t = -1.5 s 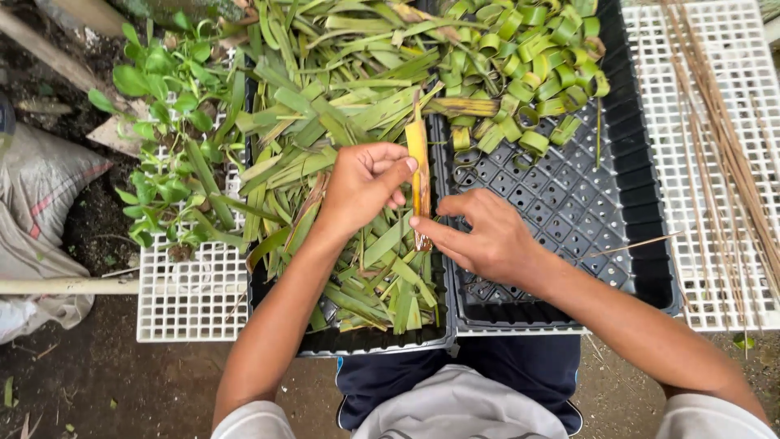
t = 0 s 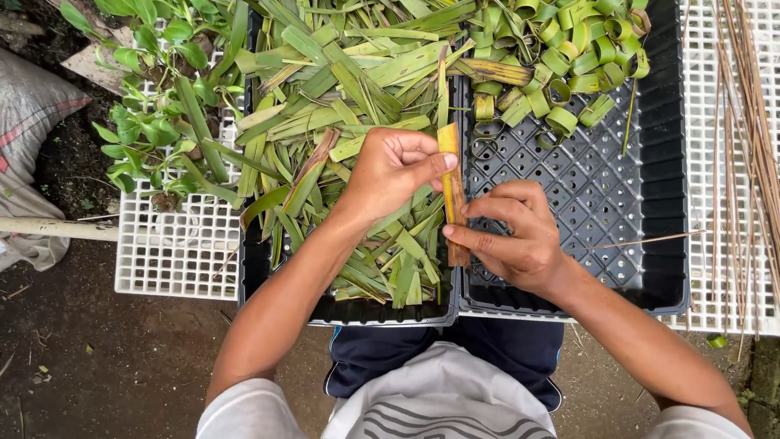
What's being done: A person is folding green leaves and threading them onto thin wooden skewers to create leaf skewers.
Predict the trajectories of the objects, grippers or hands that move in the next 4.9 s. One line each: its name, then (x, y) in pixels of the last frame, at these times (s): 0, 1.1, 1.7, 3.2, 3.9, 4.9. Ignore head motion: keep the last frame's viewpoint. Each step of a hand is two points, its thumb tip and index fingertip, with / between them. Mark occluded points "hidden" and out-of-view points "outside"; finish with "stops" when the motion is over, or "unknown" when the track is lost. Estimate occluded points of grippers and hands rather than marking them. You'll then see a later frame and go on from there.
yellow-brown leaf strip: (453, 193) (423, 167) (479, 201) (454, 164) (467, 139) (480, 166)
left hand: (451, 161)/(454, 163) (417, 134)/(416, 142) (481, 169)/(478, 177) (450, 134)/(456, 136) (454, 131)/(465, 132) (461, 157)/(485, 145)
right hand: (459, 235)/(448, 233) (729, 207)/(729, 168) (498, 236)/(474, 227) (489, 213)/(487, 190) (472, 166)/(484, 120) (480, 172)/(500, 115)

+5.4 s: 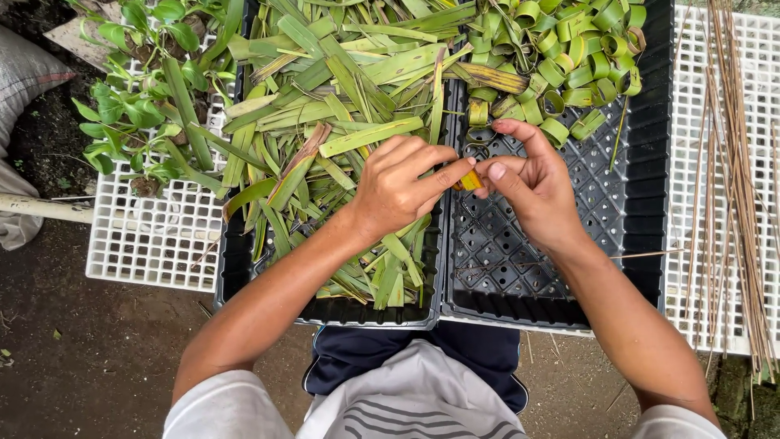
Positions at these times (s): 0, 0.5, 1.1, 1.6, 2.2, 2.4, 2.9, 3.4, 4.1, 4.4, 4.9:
yellow-brown leaf strip: (469, 178) (470, 170) (468, 168) (470, 163) (459, 157) (450, 151) (459, 159) (450, 152) (450, 158) (450, 159) (454, 147)
thin wooden skewer: (612, 257) (612, 257) (612, 257) (612, 257) (612, 257) (612, 257) (568, 235) (557, 183) (542, 224) (537, 232) (532, 228)
left hand: (453, 170)/(472, 162) (456, 174)/(462, 168) (458, 170)/(469, 169) (469, 183)/(470, 166) (458, 170)/(459, 157) (450, 164)/(450, 148) (460, 174)/(466, 160) (450, 169)/(455, 152) (439, 165)/(455, 159) (436, 167)/(452, 161) (437, 164)/(451, 150)
right hand: (486, 171)/(497, 126) (479, 183)/(496, 138) (475, 178)/(483, 154) (474, 179)/(486, 156) (471, 170)/(475, 158) (477, 201)/(471, 182) (482, 264)/(489, 265) (471, 171)/(469, 166) (470, 174)/(464, 179) (467, 173)/(460, 178) (467, 160)/(460, 163)

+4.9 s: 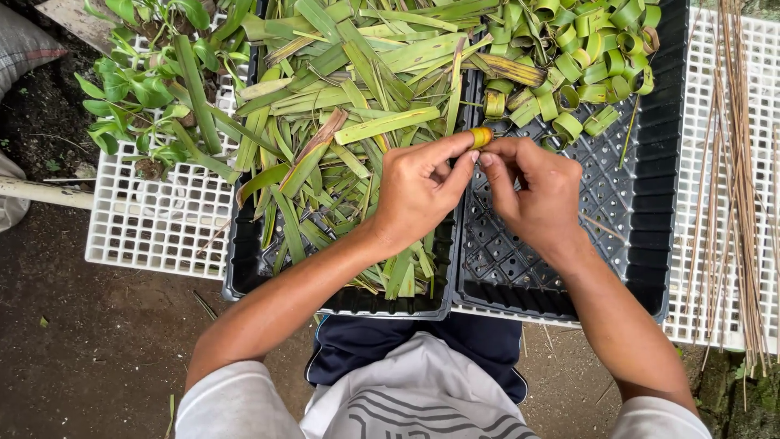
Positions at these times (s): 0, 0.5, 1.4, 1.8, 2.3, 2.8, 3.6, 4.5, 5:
yellow-brown leaf strip: (480, 137) (476, 134) (482, 157) (479, 159) (479, 154) (480, 151) (478, 149) (482, 151) (490, 158)
thin wooden skewer: (581, 216) (591, 175) (597, 159) (595, 159) (600, 161) (602, 162) (606, 188) (605, 170) (614, 170)
left hand: (463, 154)/(478, 140) (464, 150)/(476, 143) (471, 167)/(482, 165) (466, 167)/(477, 164) (462, 164)/(477, 159) (463, 159)/(480, 152) (466, 160)/(480, 156) (471, 159)/(487, 155) (478, 167)/(496, 160)
right hand: (491, 150)/(485, 154) (488, 150)/(486, 149) (485, 164)/(487, 171) (485, 167)/(485, 167) (499, 159)/(493, 169) (501, 157)/(495, 166) (499, 160)/(494, 166) stops

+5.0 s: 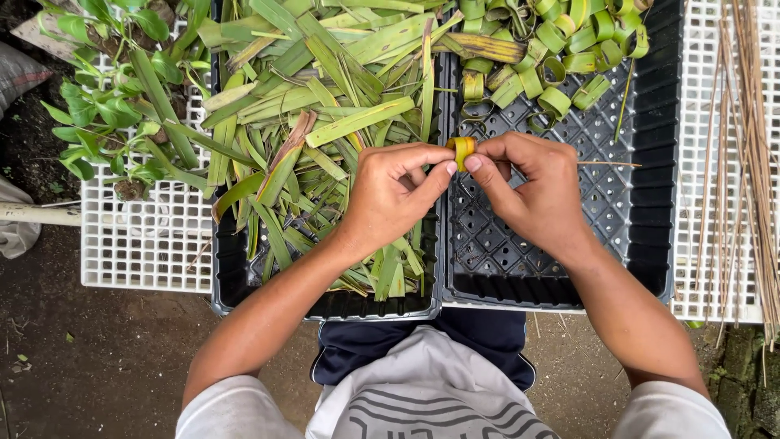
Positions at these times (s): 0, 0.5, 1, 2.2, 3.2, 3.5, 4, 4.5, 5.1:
yellow-brown leaf strip: (462, 151) (456, 167) (456, 148) (452, 157) (451, 151) (451, 154) (437, 143) (439, 144) (456, 157)
thin wooden skewer: (580, 162) (567, 152) (581, 167) (597, 156) (589, 161) (585, 164) (596, 171) (512, 311) (537, 301)
left hand: (450, 163)/(467, 154) (446, 171)/(460, 167) (443, 165)/(455, 151) (447, 177)/(462, 162) (455, 177)/(459, 151) (464, 185)/(462, 155) (437, 159)/(435, 155) (434, 155)/(433, 161) (446, 176)/(442, 184)
right hand: (468, 153)/(469, 162) (461, 164)/(463, 177) (473, 154)/(467, 155) (473, 160)/(470, 167) (473, 161)/(465, 158) (469, 161)/(460, 160) (478, 160)/(469, 156) (479, 228)/(464, 175) (486, 225)/(478, 196)

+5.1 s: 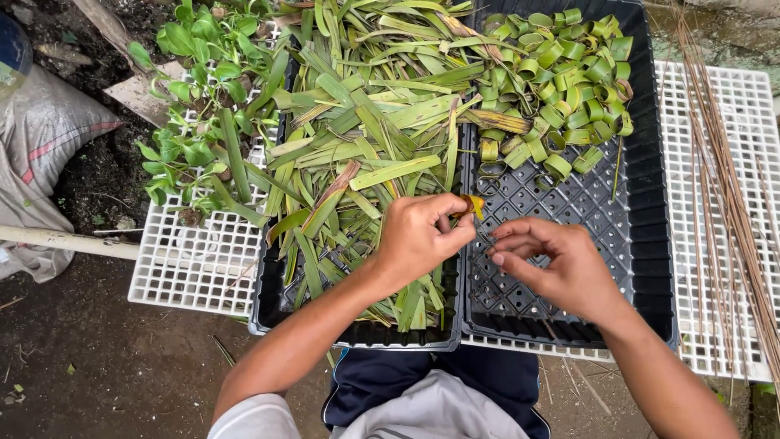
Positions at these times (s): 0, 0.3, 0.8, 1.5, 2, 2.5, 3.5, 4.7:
yellow-brown leaf strip: (474, 206) (503, 255) (512, 234) (540, 107) stops
thin wooden skewer: (548, 329) (621, 219) (600, 236) (578, 254) hidden hidden hidden hidden
left hand: (470, 215)/(466, 222) (493, 267)/(496, 269) (498, 244)/(505, 236) (414, 171)/(424, 159) (367, 109)/(380, 96) (375, 90)/(377, 87) (430, 126)/(425, 104) (473, 197)/(482, 172)
right hand: (502, 261)/(496, 235) (537, 248)/(528, 244) (516, 243)/(518, 236) (506, 232)/(499, 223) (485, 246)/(483, 204) (488, 250)/(483, 212) (482, 252)/(479, 216) (487, 216)/(497, 202)

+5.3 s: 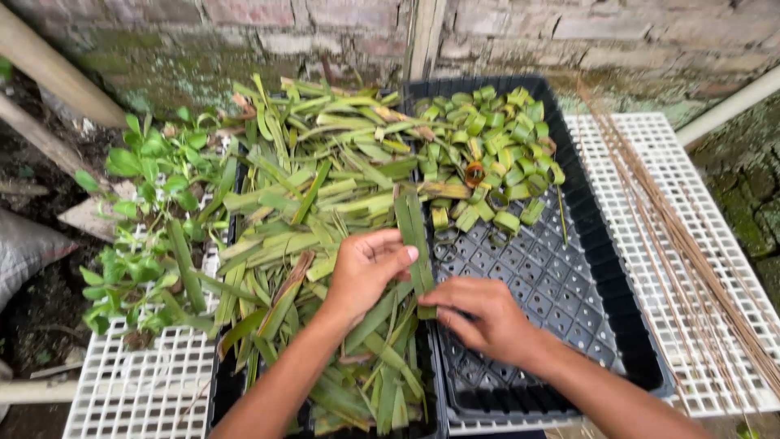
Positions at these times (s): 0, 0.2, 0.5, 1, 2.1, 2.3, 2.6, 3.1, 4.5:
dark green leaf strip: (416, 250) (418, 255) (415, 263) (417, 279) (437, 303) (436, 298) (438, 299) (440, 300) (406, 315)
left hand: (416, 253)/(414, 247) (417, 256)/(416, 243) (415, 251)/(414, 235) (420, 257)/(422, 249) (436, 274)/(445, 282) (434, 273)/(443, 282) (436, 275)/(446, 283) (437, 279)/(445, 284) (399, 273)/(402, 277)
right hand: (434, 311)/(419, 304) (430, 311)/(423, 305) (425, 319)/(418, 316) (428, 330)/(421, 310) (451, 267)/(444, 270) (451, 267)/(446, 270) (451, 267)/(445, 270) (450, 267)/(446, 269) (452, 283)/(445, 270)

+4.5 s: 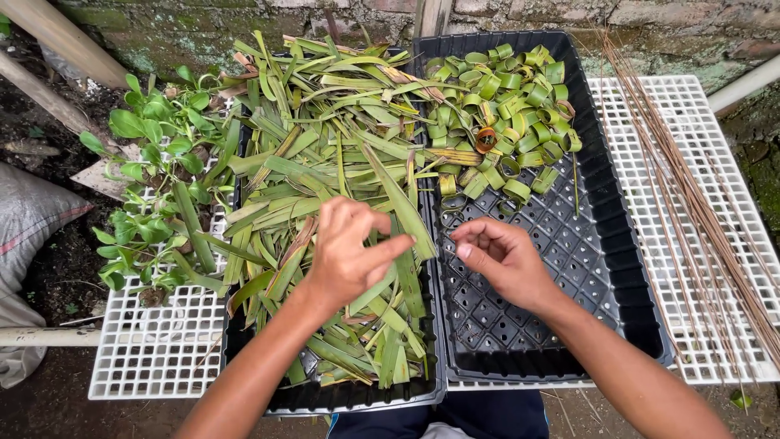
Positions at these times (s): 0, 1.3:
light green leaf strip: (403, 207) (440, 278)
left hand: (403, 238)/(406, 242) (435, 263)/(432, 282)

